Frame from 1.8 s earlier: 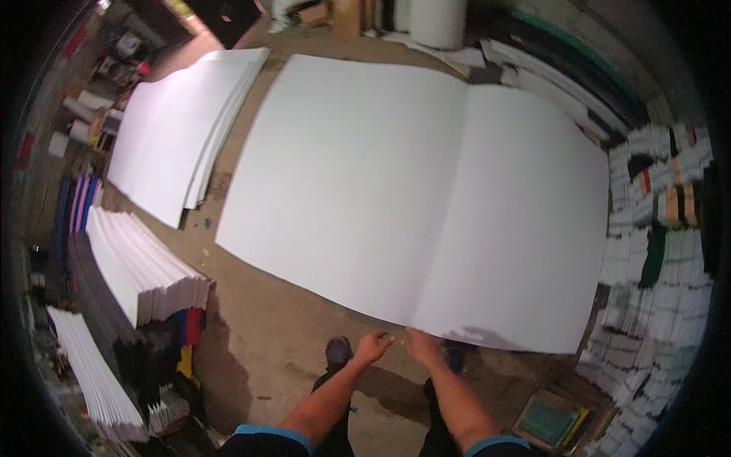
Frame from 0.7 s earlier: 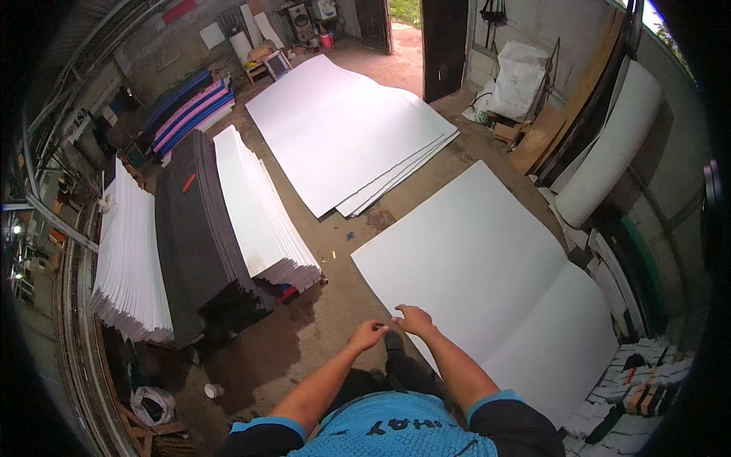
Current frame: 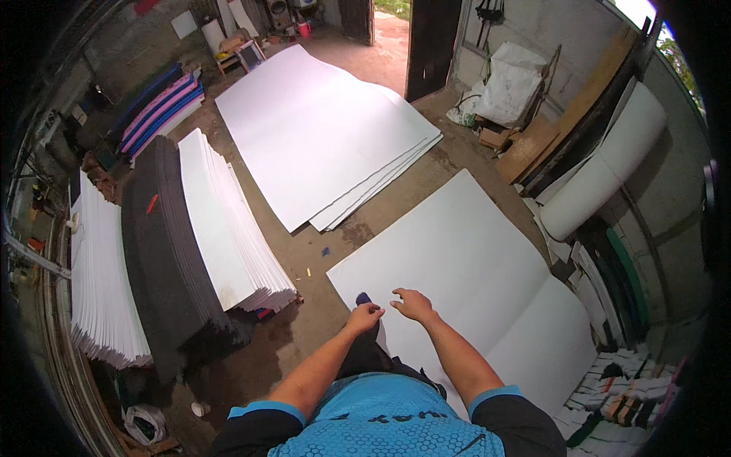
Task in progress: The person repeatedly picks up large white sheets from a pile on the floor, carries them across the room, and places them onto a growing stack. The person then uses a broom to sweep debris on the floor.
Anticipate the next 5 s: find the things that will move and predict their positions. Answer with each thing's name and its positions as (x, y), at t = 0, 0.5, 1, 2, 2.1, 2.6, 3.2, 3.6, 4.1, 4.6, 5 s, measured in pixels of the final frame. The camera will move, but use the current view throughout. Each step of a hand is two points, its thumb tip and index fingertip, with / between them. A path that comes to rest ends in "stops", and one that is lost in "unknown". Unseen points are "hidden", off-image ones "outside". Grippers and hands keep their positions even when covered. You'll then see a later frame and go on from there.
large white foam sheet: (318, 129) (318, 129) (318, 129) (318, 129) (318, 129) (328, 138) (326, 113) (345, 109) (373, 136) (411, 170) (433, 210)
left hand: (384, 309)/(377, 308) (374, 249)/(368, 251) (377, 205)/(372, 211) (364, 201)/(352, 195) (362, 201)/(350, 195) (344, 182)/(342, 176) (367, 175)/(364, 169) (398, 191)/(395, 182) (434, 256)/(429, 245) (474, 300)/(469, 290) (504, 338)/(500, 329)
right hand: (393, 303)/(397, 292) (392, 241)/(394, 233) (396, 191)/(395, 187) (372, 191)/(363, 179) (371, 187)/(362, 177) (370, 164)/(364, 161) (398, 146)/(392, 143) (435, 159)/(426, 156) (477, 203)/(468, 201) (517, 243)/(508, 241) (546, 281)/(537, 279)

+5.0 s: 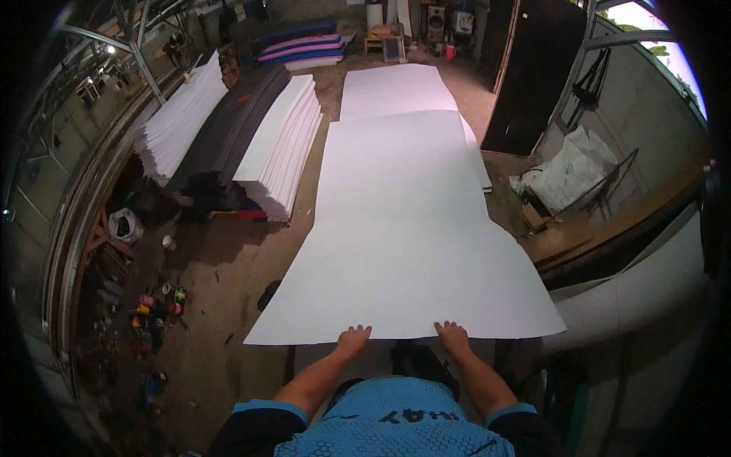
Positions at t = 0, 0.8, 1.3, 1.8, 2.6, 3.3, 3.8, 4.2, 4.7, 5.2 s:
large white foam sheet: (400, 203) (398, 299) (390, 346) (398, 383) (397, 434) (390, 444) (384, 455) outside outside (411, 338)
left hand: (361, 338)/(366, 328) (347, 427)/(353, 418) (332, 454)/(338, 447) (289, 454)/(308, 451) outside outside outside outside outside outside
right hand: (444, 334)/(438, 325) (430, 428)/(424, 419) outside/(394, 451) outside outside outside outside outside outside outside

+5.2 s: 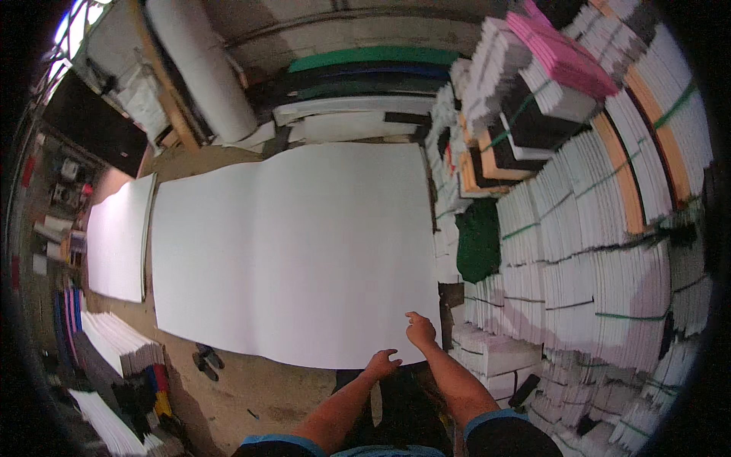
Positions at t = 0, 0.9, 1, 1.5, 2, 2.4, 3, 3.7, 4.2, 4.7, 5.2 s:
left hand: (401, 362)/(395, 351) (235, 370)/(232, 365) (223, 375)/(221, 370) (191, 368)/(193, 366) (165, 336)/(167, 336) (141, 318)/(145, 319) unknown
right hand: (412, 327)/(408, 315) (234, 364)/(230, 355) (218, 367)/(215, 358) (188, 336)/(186, 328) (155, 308)/(154, 303) (130, 282)/(131, 278) (122, 257)/(123, 255) (109, 246)/(111, 244) (130, 249)/(130, 245) (153, 245)/(145, 244) (152, 241)/(145, 244)

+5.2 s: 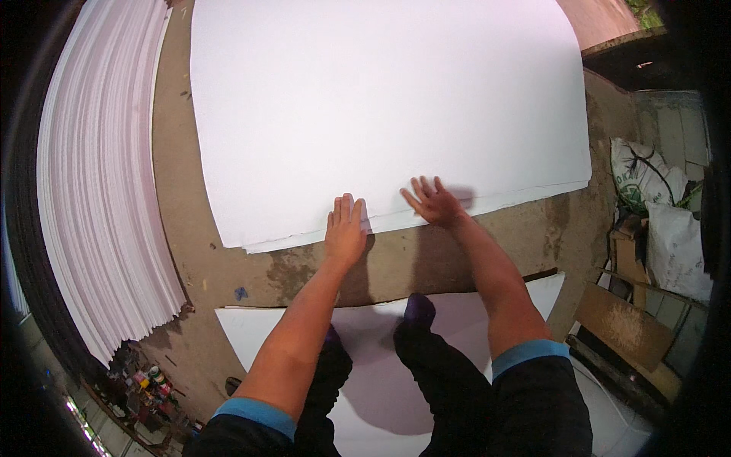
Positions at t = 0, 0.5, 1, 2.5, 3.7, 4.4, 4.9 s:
large white foam sheet: (386, 80) (391, 83) (392, 49) hidden outside outside outside
left hand: (362, 231)/(358, 201) (371, 225)/(368, 195) (349, 207)/(355, 180) outside outside outside outside
right hand: (418, 208)/(405, 187) (414, 208)/(400, 196) (492, 189)/(484, 160) outside outside outside outside

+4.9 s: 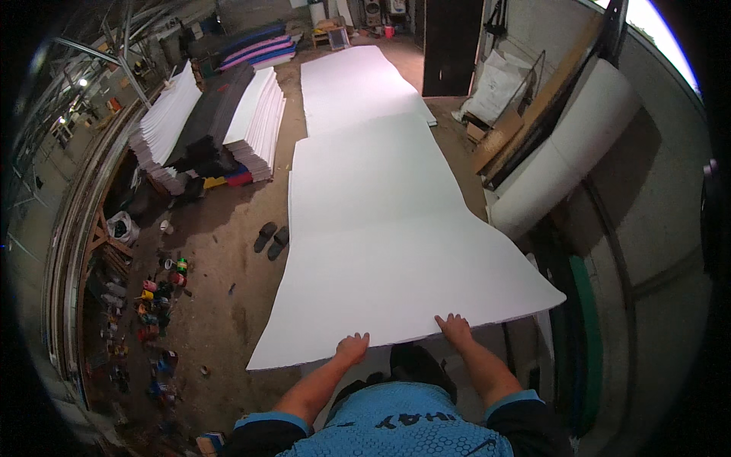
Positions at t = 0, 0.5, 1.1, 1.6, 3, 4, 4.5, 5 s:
large white foam sheet: (377, 217) (387, 256) (405, 311) (405, 332) (407, 364) (394, 254) stops
left hand: (361, 348)/(364, 337) (366, 378)/(374, 366) (317, 425)/(336, 411) (315, 437)/(337, 429) outside/(338, 452) (316, 376)/(316, 369) (293, 334)/(293, 329) (297, 287)/(297, 285)
right hand: (449, 327)/(439, 316) (402, 368)/(398, 358) (403, 408)/(406, 402) (401, 430)/(406, 428) (367, 456)/(369, 455) (340, 390)/(340, 379) (318, 331)/(317, 322) (321, 279)/(319, 274)

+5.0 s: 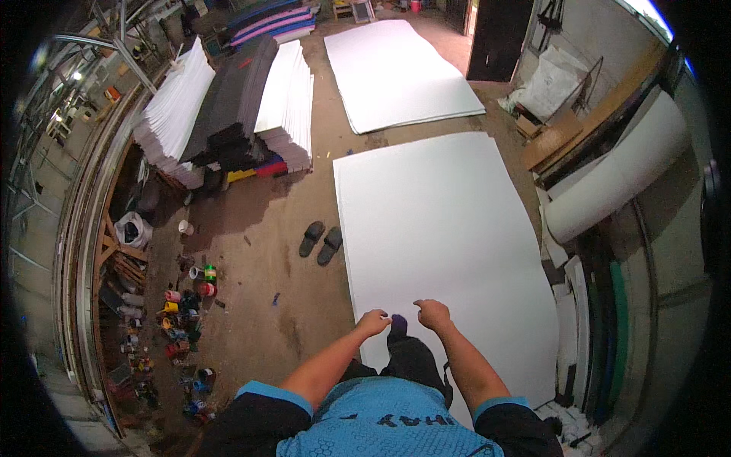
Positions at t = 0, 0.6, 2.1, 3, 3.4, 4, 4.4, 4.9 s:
large white foam sheet: (443, 251) (443, 251) (443, 251) (443, 251) (443, 251) (443, 251) (439, 237) (441, 236)
left hand: (391, 318)/(385, 313) (374, 257)/(370, 257) (398, 114)/(398, 116) (426, 104)/(427, 109) (421, 122)/(428, 128) (446, 150)/(442, 158) stops
right hand: (423, 310)/(417, 302) (406, 229)/(399, 226) (431, 114)/(430, 114) (421, 115)/(424, 120) (414, 123)/(416, 130) (402, 154)/(411, 156) stops

